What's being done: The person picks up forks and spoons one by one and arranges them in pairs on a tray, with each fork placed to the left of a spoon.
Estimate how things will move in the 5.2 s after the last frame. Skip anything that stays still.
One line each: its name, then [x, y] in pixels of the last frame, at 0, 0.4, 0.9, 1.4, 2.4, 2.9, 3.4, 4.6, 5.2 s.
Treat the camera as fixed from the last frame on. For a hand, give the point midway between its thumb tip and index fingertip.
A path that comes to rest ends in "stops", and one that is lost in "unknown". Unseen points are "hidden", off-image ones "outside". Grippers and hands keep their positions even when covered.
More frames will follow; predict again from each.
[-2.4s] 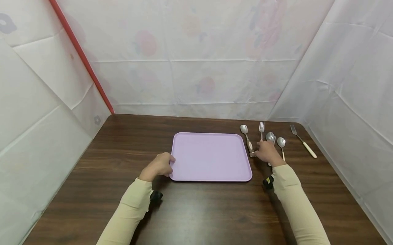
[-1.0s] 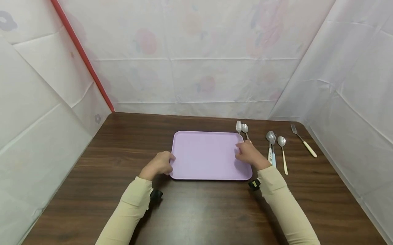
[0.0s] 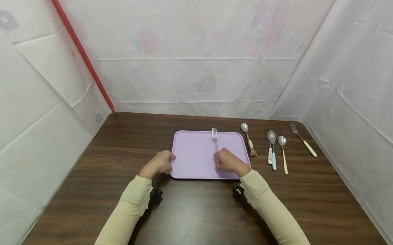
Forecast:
pink-handled fork: [217, 148] [210, 149] [202, 150] [194, 151] [184, 152] [182, 152] stops
right hand: [213, 167] [207, 169] [198, 170] [189, 170] [176, 167] [174, 164] [172, 165] [171, 168] [183, 165]

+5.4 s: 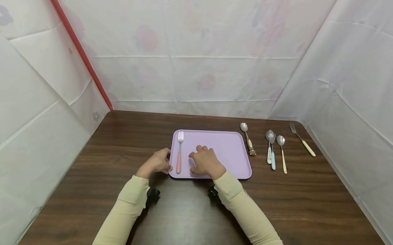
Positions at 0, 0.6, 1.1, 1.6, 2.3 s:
right hand: [185, 164] [195, 159] [215, 153] [229, 150] [241, 146]

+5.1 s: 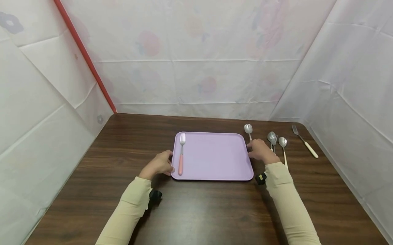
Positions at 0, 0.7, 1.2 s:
spoon with brown bear handle: [251, 141] [239, 143] [233, 145]
right hand: [244, 151] [232, 153] [226, 158]

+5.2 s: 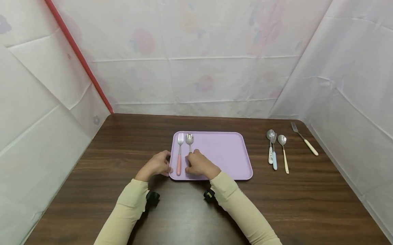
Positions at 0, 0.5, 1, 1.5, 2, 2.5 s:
right hand: [184, 169] [183, 169] [182, 166] [186, 167] [191, 163] [205, 159]

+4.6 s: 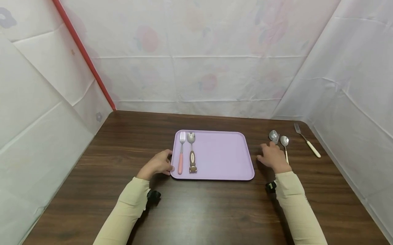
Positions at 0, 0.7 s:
right hand: [256, 151] [266, 153]

